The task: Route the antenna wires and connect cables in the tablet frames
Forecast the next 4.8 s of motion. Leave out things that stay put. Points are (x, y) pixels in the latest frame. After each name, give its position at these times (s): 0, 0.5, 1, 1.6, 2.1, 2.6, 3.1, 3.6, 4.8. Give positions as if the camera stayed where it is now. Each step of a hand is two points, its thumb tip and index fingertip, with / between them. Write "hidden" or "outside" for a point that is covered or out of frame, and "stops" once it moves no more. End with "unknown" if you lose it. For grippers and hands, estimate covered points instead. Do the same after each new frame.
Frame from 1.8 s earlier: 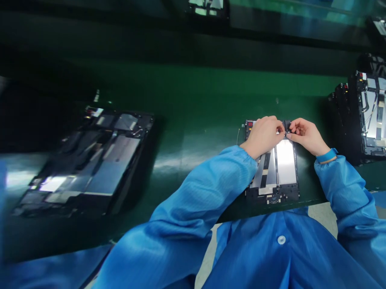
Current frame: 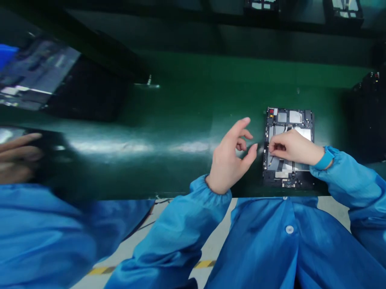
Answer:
black tablet frame with silver panel: (289, 149) (289, 149) (289, 149) (289, 149) (289, 149) (289, 149) (289, 149) (289, 149) (271, 142)
left hand: (253, 145)/(253, 124) (268, 159)/(263, 142) (266, 152)/(260, 138) (268, 147)/(259, 139) (263, 142)/(259, 135) (264, 138)/(259, 134) (262, 140)/(260, 133) (266, 128)/(258, 121) (257, 134)/(253, 123)
right hand: (273, 151)/(270, 155) (268, 140)/(264, 144) (265, 139)/(263, 143) (266, 138)/(261, 140) (265, 132)/(262, 134) (265, 131)/(261, 135) (267, 128)/(263, 129) (272, 123)/(266, 119) (287, 141)/(296, 121)

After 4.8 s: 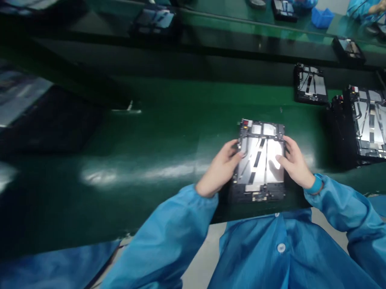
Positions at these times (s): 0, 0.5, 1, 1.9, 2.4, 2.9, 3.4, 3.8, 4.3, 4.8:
black tablet frame with silver panel: (260, 160) (148, 148) stops
black tablet frame with silver panel: (311, 83) (311, 83) (311, 83) (301, 80) (291, 101) (284, 171) stops
left hand: (245, 154)/(241, 143) (148, 121)/(149, 111) (268, 111)/(268, 107) (292, 93)/(285, 90) (274, 114)/(266, 118) (263, 192)/(261, 186) (272, 181)/(277, 180) (250, 177)/(246, 182) (258, 157)/(258, 153) (260, 158)/(256, 153)
right hand: (275, 157)/(281, 138) outside (356, 178)/(323, 206) (288, 137)/(291, 145) (304, 131)/(303, 141) (298, 129)/(300, 137) (274, 129)/(281, 134) (270, 129)/(272, 133) (286, 143)/(286, 144) (285, 158)/(283, 160)

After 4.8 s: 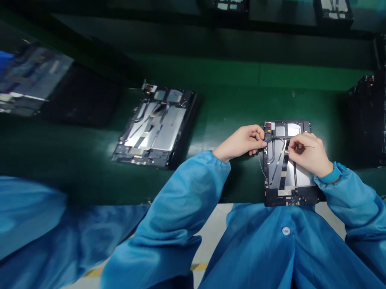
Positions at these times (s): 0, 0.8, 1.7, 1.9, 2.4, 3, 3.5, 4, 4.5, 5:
black tablet frame with silver panel: (290, 163) (290, 163) (290, 163) (290, 163) (278, 160) stops
left hand: (267, 145)/(262, 139) (266, 142)/(261, 140) (267, 136)/(268, 135) (267, 138)/(266, 126) (270, 149)/(268, 146) (271, 145)/(276, 133) (290, 136)/(289, 139) (291, 135)/(290, 138) (295, 131)/(294, 134) (294, 131)/(292, 134)
right hand: (293, 147)/(290, 150) (294, 149)/(290, 154) (302, 146)/(299, 147) (308, 152)/(306, 152) (300, 133)/(295, 134) (305, 142)/(305, 140) (306, 142)/(307, 139) (308, 141)/(310, 139) (298, 134)/(303, 129) (296, 138)/(302, 130)

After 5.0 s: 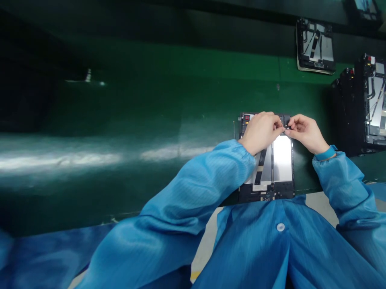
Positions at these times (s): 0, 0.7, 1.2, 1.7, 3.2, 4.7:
left hand: (281, 128)/(279, 131) (284, 128)/(281, 132) (242, 149)/(237, 156) (241, 162)/(238, 156) (244, 157)/(234, 154) (251, 132)/(236, 129)
right hand: (283, 134)/(289, 126) (284, 133)/(290, 127) (285, 125)/(292, 122) (248, 164)/(249, 168) (249, 137)/(246, 141) (254, 126)/(249, 124)

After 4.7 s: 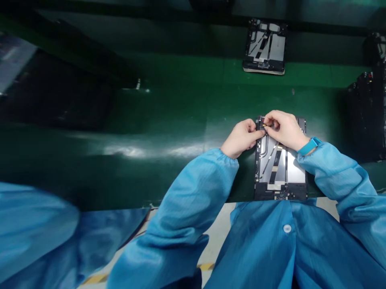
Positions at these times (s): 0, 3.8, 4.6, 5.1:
black tablet frame with silver panel: (265, 47) (281, 171) (286, 162) (286, 162)
left hand: (266, 133)/(252, 130) (261, 127)/(258, 138) (272, 143)/(270, 145) (268, 150)/(264, 149)
right hand: (269, 127)/(265, 126) (272, 118)/(276, 120) (286, 135)/(284, 134) (284, 135)/(281, 134)

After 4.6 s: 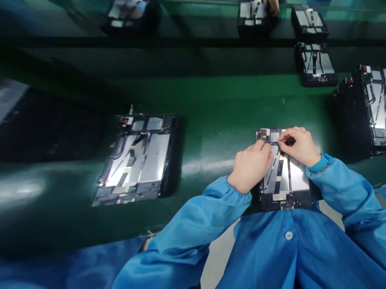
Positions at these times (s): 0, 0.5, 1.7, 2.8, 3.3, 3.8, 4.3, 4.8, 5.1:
left hand: (268, 153)/(267, 154) (266, 160)/(262, 159) (262, 153)/(256, 148) (259, 145)/(257, 147) (261, 140)/(258, 144) (274, 156)/(274, 151) (281, 156)/(277, 153) (293, 145)/(291, 148) (292, 144)/(291, 147)
right hand: (281, 143)/(279, 142) (280, 143)/(277, 143) (280, 150)/(276, 154) (283, 153)/(275, 154) (289, 140)/(285, 136) (296, 149)/(289, 150) (300, 145)/(300, 141) (302, 148)/(302, 143) (303, 148)/(303, 143)

